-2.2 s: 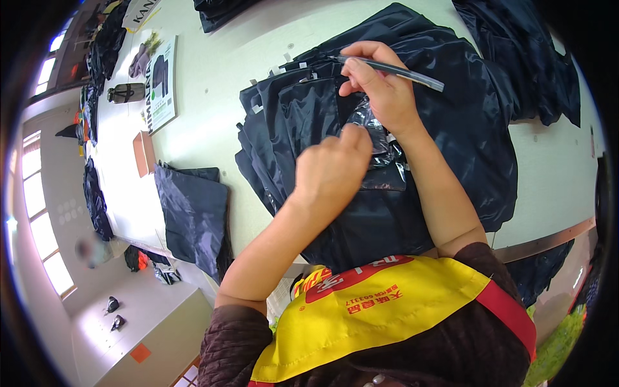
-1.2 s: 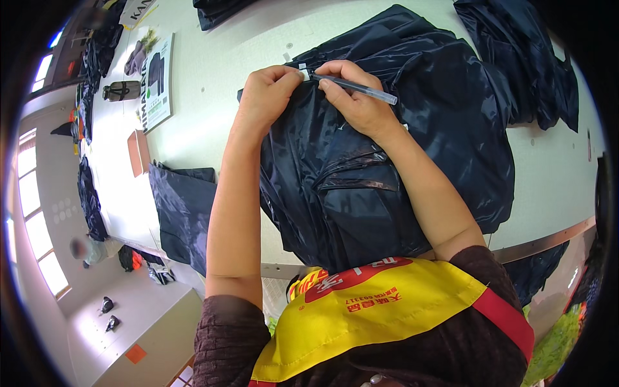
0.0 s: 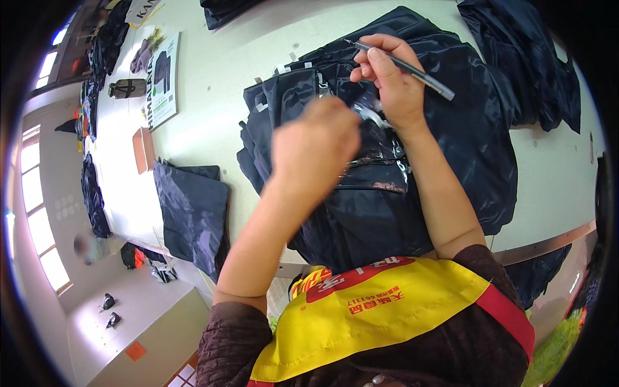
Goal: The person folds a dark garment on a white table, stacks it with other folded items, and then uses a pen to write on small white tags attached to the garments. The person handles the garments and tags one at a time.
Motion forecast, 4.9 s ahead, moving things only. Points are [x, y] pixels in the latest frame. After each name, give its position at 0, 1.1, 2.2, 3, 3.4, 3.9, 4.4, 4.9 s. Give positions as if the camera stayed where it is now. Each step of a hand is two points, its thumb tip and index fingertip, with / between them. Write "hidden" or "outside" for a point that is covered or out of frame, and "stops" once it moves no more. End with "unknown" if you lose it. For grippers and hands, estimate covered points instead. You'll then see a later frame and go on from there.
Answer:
pen with clear barrel: [401, 66] [364, 95] [355, 101] [394, 75] [431, 21] [460, 56] [482, 92] [498, 125]
bundle of dark navy garments: [356, 193] [356, 193] [356, 193] [355, 186] [366, 187] [367, 164] [215, 218] [208, 205]
left hand: [349, 132]/[347, 122] [292, 68]/[297, 69] [292, 76]/[297, 76] [287, 98]/[288, 106] [347, 193]/[311, 150] [354, 149]/[335, 128] [152, 207]/[152, 192] [192, 247]/[194, 249]
right hand: [369, 53]/[361, 44] [329, 87]/[325, 66] [324, 97]/[319, 77] [371, 63]/[355, 50] [449, 26]/[427, 4] [440, 59]/[417, 35] [553, 107]/[540, 74] [477, 101]/[462, 80]

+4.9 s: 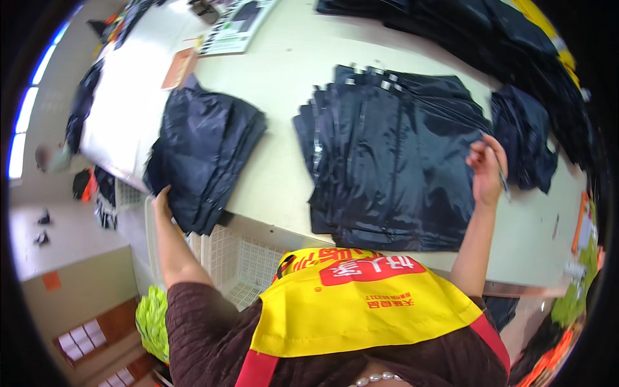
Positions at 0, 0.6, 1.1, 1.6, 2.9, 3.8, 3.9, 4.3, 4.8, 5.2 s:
pen with clear barrel: [497, 166] [467, 117] [414, 107] [412, 114] [444, 110] [428, 110] [427, 111] [424, 109] [423, 109] [453, 108]
bundle of dark navy garments: [205, 155] [216, 130] stops
dark navy garment with clear pocket: [387, 169] [387, 169] [387, 169] [387, 169] [407, 150] [415, 142] stops
left hand: [167, 187]/[166, 192] [371, 98]/[362, 84] [378, 98]/[366, 88] [377, 86]/[373, 91] [396, 114]/[393, 108] [394, 82]/[388, 84] [393, 81]/[388, 84] [394, 79]/[390, 82] [394, 78]/[389, 83] [410, 104]/[410, 99]
right hand: [488, 148]/[483, 134] [448, 101]/[439, 90] [397, 93]/[395, 86] [394, 99]/[397, 94] [430, 94]/[428, 89] [412, 93]/[411, 90] [410, 94]/[410, 91] [408, 93]/[407, 91] [406, 93]/[407, 91] [441, 90]/[439, 86]

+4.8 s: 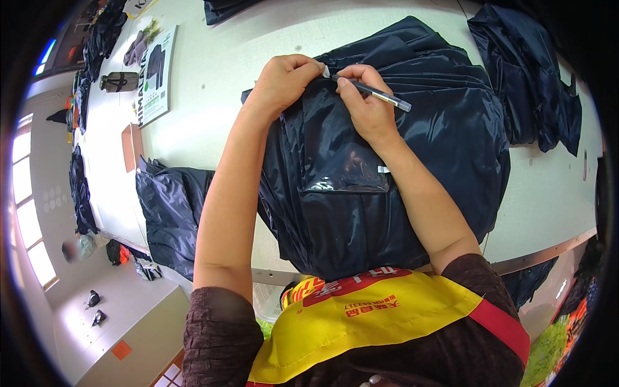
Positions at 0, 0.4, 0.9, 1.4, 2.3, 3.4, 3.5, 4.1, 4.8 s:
pen with clear barrel: [372, 91] [412, 77] [374, 74] [367, 83] [364, 83] [371, 81] [373, 80] [362, 75] [347, 88]
left hand: [319, 66]/[319, 71] [347, 99]/[346, 91] [324, 94]/[317, 84] [313, 67]/[314, 69] [311, 64]/[314, 69] [310, 64]/[312, 67] [310, 63]/[311, 65] [346, 141]/[344, 135] [292, 70]/[295, 75]
right hand: [340, 81]/[341, 76] [383, 59]/[380, 52] [341, 65]/[338, 60] [334, 74]/[335, 68] [333, 75]/[335, 70] [338, 70]/[339, 65] [340, 69]/[340, 64] [326, 72]/[323, 69] [315, 85]/[316, 74]

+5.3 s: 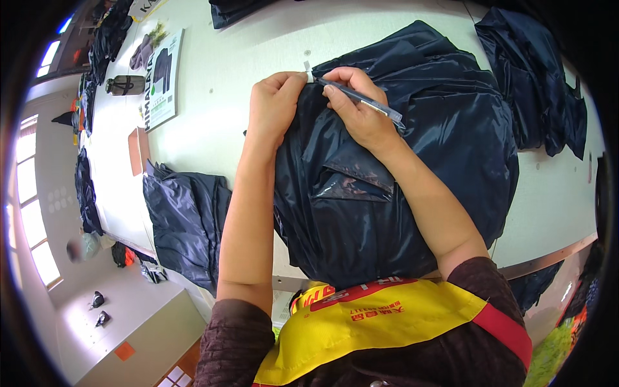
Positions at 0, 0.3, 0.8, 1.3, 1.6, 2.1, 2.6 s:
pen with clear barrel: [360, 98] [361, 101] [360, 100] [383, 88] [398, 78] [376, 111] [376, 120]
left hand: [301, 76]/[305, 80] [303, 76]/[306, 79] [303, 77]/[308, 79] [317, 91]/[316, 89] [382, 202]/[385, 195] [319, 131]/[302, 117] [316, 113]/[315, 117]
right hand: [327, 91]/[330, 80] [326, 92]/[329, 81] [326, 93]/[328, 81] [349, 75]/[347, 66] [355, 67]/[349, 60] [340, 109]/[339, 100] [341, 119]/[344, 111]

